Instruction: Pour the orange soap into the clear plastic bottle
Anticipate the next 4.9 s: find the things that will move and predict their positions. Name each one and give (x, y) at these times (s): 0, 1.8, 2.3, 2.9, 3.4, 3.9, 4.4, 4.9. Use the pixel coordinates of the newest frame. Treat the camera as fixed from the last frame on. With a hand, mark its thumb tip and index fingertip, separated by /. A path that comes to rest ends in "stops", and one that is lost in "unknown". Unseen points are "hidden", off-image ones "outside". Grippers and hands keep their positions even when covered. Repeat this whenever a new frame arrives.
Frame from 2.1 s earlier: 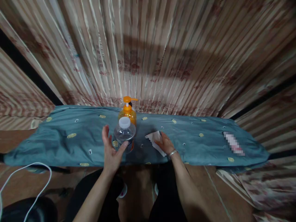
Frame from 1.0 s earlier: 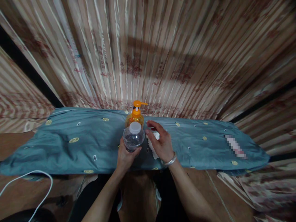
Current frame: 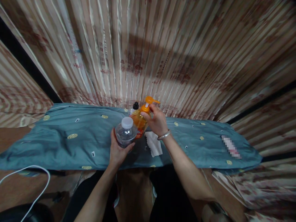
orange soap bottle: (140, 122) (166, 132) (160, 131) stops
orange pump head with tube: (147, 105) (180, 113) (172, 113) stops
left hand: (133, 142)/(114, 128) (148, 145)/(143, 136) (162, 141)/(155, 129) (163, 142)/(155, 132) stops
right hand: (140, 113)/(142, 108) (171, 118)/(173, 115) (164, 120)/(166, 115) (164, 120)/(167, 118) (164, 122)/(165, 119) (166, 123)/(167, 118) (166, 120)/(169, 117) (164, 120)/(169, 116)

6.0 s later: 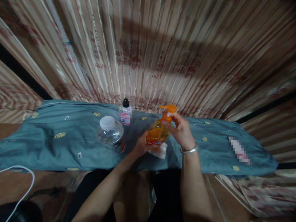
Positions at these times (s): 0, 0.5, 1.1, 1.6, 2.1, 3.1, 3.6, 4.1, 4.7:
orange soap bottle: (158, 133) (158, 129) (161, 129) (161, 129) (162, 130) (162, 130) (161, 131) (151, 145) (151, 145)
orange pump head with tube: (169, 113) (168, 104) (199, 98) (205, 96) outside (178, 126) (175, 133) stops
right hand: (157, 120)/(162, 119) (161, 118)/(163, 117) (185, 104)/(188, 108) (190, 104)/(191, 105) outside (179, 130)/(173, 124) (175, 136)/(174, 126) (153, 150)/(151, 135) unknown

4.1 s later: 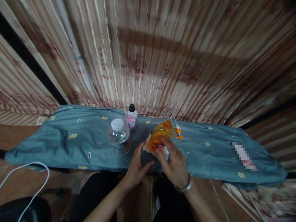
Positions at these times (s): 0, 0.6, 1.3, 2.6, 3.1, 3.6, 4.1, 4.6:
large clear plastic bottle: (119, 137) (119, 137) (121, 136) (120, 134) (122, 135) (121, 133) (127, 138) (130, 140)
white bottle cap: (117, 124) (116, 124) (115, 124) (186, 154) stops
left hand: (152, 161)/(145, 143) (130, 141)/(105, 127) (129, 142)/(117, 137) (129, 144)/(116, 137) (129, 147)/(117, 141) (125, 147)/(119, 140) (114, 140)/(123, 141) (116, 145)/(121, 144)

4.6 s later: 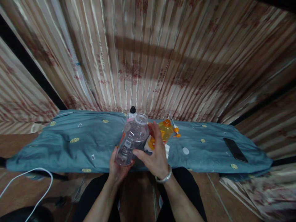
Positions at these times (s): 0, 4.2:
right hand: (130, 149)/(153, 121) (155, 140)/(164, 131)

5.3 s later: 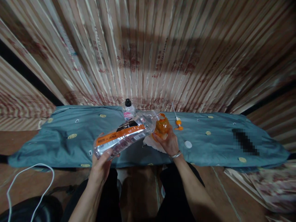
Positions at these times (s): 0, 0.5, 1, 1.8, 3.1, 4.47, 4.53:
left hand: (112, 146)/(104, 136) (114, 148)/(103, 133) (115, 148)/(101, 135) (112, 152)/(92, 135) stops

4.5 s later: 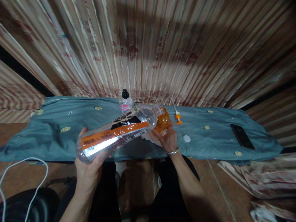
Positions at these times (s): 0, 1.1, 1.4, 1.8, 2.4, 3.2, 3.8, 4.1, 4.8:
left hand: (107, 149)/(83, 129) (106, 148)/(83, 128) (107, 149)/(84, 129) (108, 149)/(84, 129) (107, 149)/(82, 128) (111, 151)/(86, 129) (116, 155)/(87, 132) (119, 156)/(87, 131) (115, 155)/(83, 131)

